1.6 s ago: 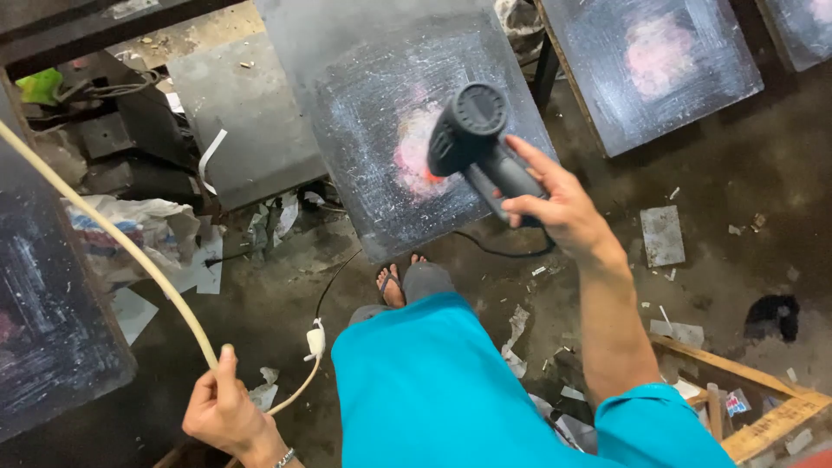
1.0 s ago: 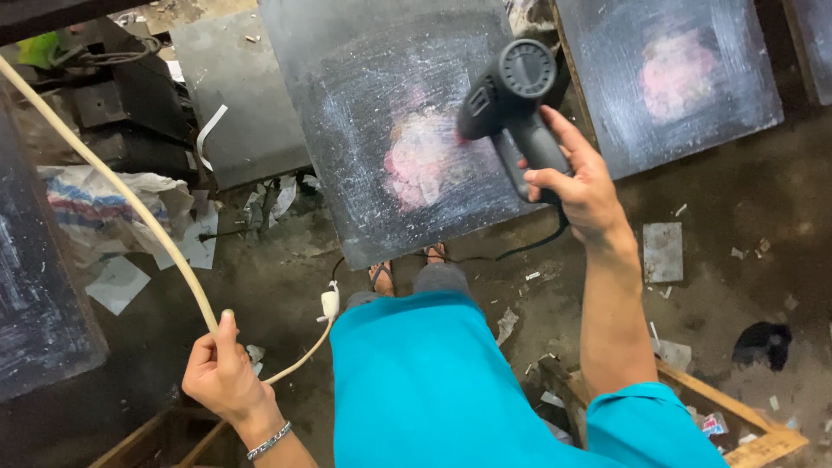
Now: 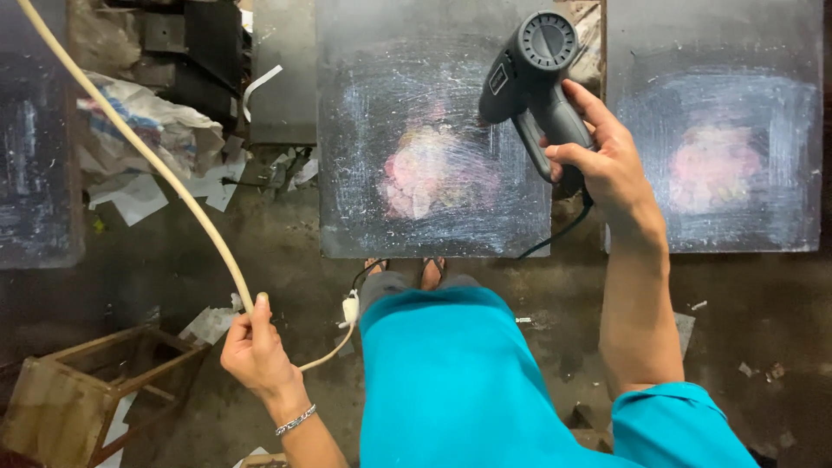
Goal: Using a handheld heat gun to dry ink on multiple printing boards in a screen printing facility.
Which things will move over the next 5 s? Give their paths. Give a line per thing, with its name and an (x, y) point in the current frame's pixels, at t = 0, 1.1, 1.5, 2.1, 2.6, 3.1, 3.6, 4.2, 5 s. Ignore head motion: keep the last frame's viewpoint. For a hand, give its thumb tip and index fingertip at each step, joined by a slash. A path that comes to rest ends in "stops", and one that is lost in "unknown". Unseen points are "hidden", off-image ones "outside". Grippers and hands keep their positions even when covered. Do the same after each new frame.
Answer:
black heat gun: (536, 86) (520, 143) (602, 131) (525, 189) (503, 233) (477, 136) (603, 194) (810, 245) (754, 208)
cream extension cord: (190, 203) (241, 229) (244, 214) (234, 218) (215, 207) (230, 195) (305, 204) (458, 222) (437, 220)
left hand: (261, 298)/(271, 335) (296, 315)/(308, 340) (298, 303)/(309, 330) (270, 295)/(275, 312) (257, 291)/(263, 314) (267, 291)/(261, 333) (339, 279)/(337, 322) (483, 293)/(482, 317) (470, 287)/(474, 314)
right hand: (549, 150)/(562, 81) (551, 206)/(550, 136) (635, 188)/(633, 209) (541, 263)/(556, 194) (520, 312)/(540, 239) (481, 207)/(500, 139) (613, 265)/(622, 199) (826, 318)/outside (797, 280)/(788, 209)

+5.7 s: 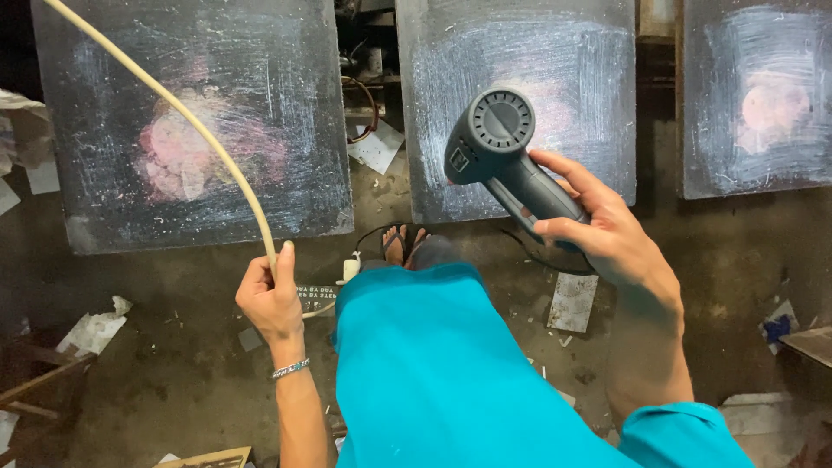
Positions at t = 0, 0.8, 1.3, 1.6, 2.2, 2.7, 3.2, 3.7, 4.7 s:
black heat gun: (497, 153) (489, 132) (507, 75) (559, 55) (547, 34) (520, 14) (520, 33) (615, 7) outside
cream extension cord: (229, 164) (207, 164) (202, 164) (201, 165) (198, 153) (193, 150) (195, 157) (199, 144) (251, 155)
left hand: (287, 247)/(291, 268) (272, 246)/(277, 267) (272, 249)/(279, 279) (272, 249)/(279, 278) (272, 246)/(280, 275) (271, 245)/(278, 273) (273, 248)/(280, 277) (279, 243)/(286, 273) (335, 245)/(345, 274)
right hand: (534, 230)/(530, 153) (521, 212)/(515, 135) (535, 148)/(535, 75) (582, 123)/(592, 54) (573, 87)/(584, 21) (540, 78)/(547, 5) (552, 105)/(545, 25) (615, 69)/(637, 5) (651, 57)/outside

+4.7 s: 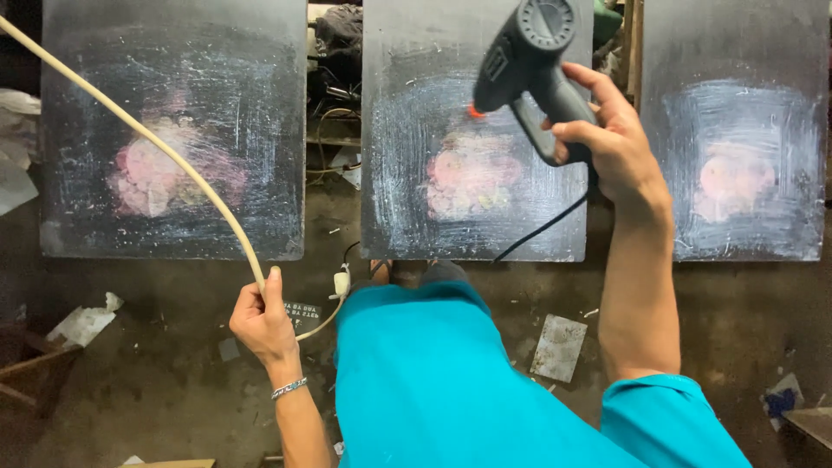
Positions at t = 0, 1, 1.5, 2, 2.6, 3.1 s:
black heat gun: (533, 68) (458, 59) (574, 80) (600, 71) (612, 97) (631, 103)
cream extension cord: (200, 182) (224, 241) (264, 219) (287, 204) (280, 213) (290, 210)
left hand: (273, 271)/(280, 300) (302, 314)/(318, 348) (337, 294)/(347, 327) (355, 284)/(361, 316) stops
right hand: (556, 130)/(561, 67) (494, 103)/(480, 40) (613, 132)/(599, 71) (629, 121)/(624, 54) (650, 150)/(639, 84) (665, 164)/(657, 96)

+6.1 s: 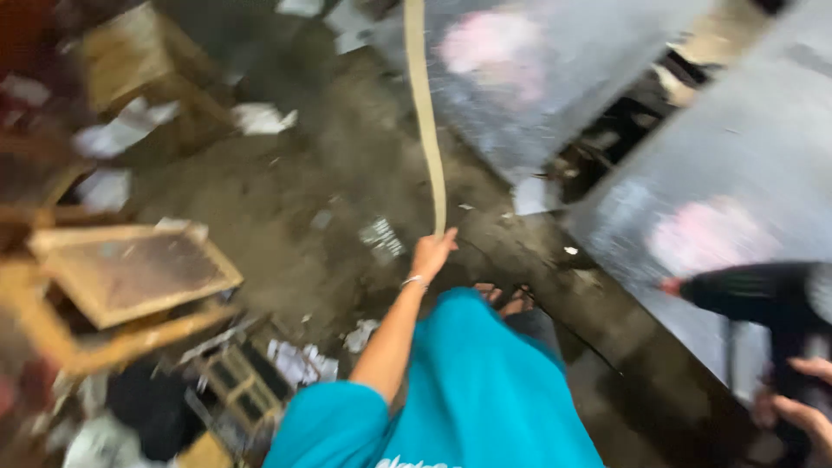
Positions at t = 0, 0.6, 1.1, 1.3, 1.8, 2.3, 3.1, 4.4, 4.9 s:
black heat gun: (775, 309) (790, 279) (739, 220) (724, 198) (755, 203) outside outside outside outside
cream extension cord: (429, 143) (403, 147) (405, 144) (395, 145) (398, 145) (415, 148) (401, 153) (423, 153) (429, 151)
left hand: (453, 231)/(456, 248) (447, 227)/(446, 245) (445, 227)/(446, 245) (439, 230)/(439, 248) (440, 226)/(440, 248) (456, 223)/(453, 245) (444, 223)/(443, 246) (463, 217)/(458, 238) (466, 218)/(461, 238)
right hand: (778, 403)/(793, 363) (753, 353)/(779, 319) (721, 304)/(739, 273) (704, 273)/(720, 244) (748, 275)/(759, 246) (814, 337)/outside outside outside outside

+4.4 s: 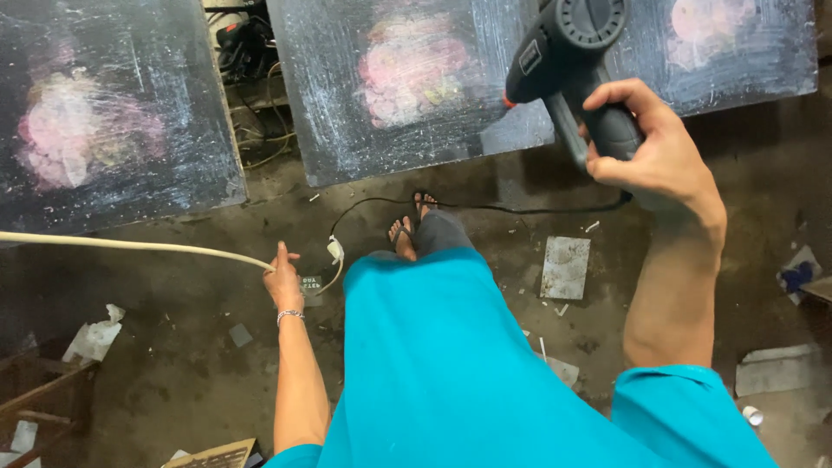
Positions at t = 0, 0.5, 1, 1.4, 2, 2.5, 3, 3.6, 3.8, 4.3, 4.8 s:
black heat gun: (572, 62) (583, 109) (582, 83) (590, 51) outside outside outside outside outside outside outside
cream extension cord: (182, 248) (183, 242) (187, 241) (192, 243) (242, 229) (277, 225) (282, 223) (280, 218) (290, 212) (284, 233) (296, 232)
left hand: (280, 244)/(298, 261) (282, 243)/(298, 258) (284, 243)/(300, 258) (286, 241)/(302, 255) (329, 219)/(348, 229) (362, 217)/(385, 226) (371, 225)/(401, 227) (373, 222)/(401, 225) (373, 217)/(398, 218) (369, 223)/(401, 227) (377, 222)/(409, 227)
right hand: (593, 158)/(590, 110) (603, 200)/(611, 157) (595, 177)/(597, 136) (609, 142)/(612, 98) (640, 51)/(631, 8) (667, 5)/outside outside outside outside outside outside

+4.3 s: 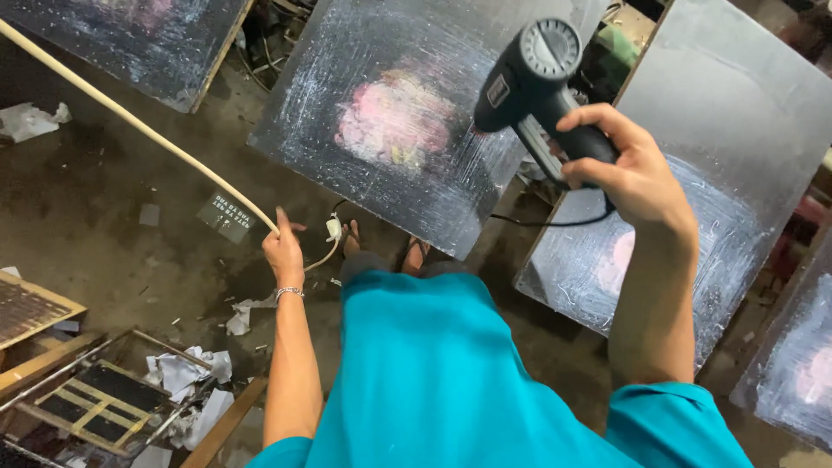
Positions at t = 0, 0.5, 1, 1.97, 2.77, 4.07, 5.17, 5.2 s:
black heat gun: (538, 91) (556, 81) (557, 80) (493, 237) outside (816, 220) (802, 195) (804, 196)
cream extension cord: (195, 164) (202, 170) (210, 177) (276, 251) (295, 270) (345, 306) (306, 259) (306, 259)
left hand: (278, 210)/(306, 233) (282, 215)/(308, 239) (288, 221)/(314, 244) (375, 332)/(377, 305) (384, 319)/(362, 297) (388, 335)/(396, 331) (345, 316)/(349, 296) (345, 314)/(352, 296)
right hand: (564, 173)/(563, 132) (577, 163)/(578, 121) (591, 150)/(591, 103) (508, 311)/(516, 264) outside (796, 297)/(803, 259) (790, 270)/(800, 190) (792, 270)/(802, 191)

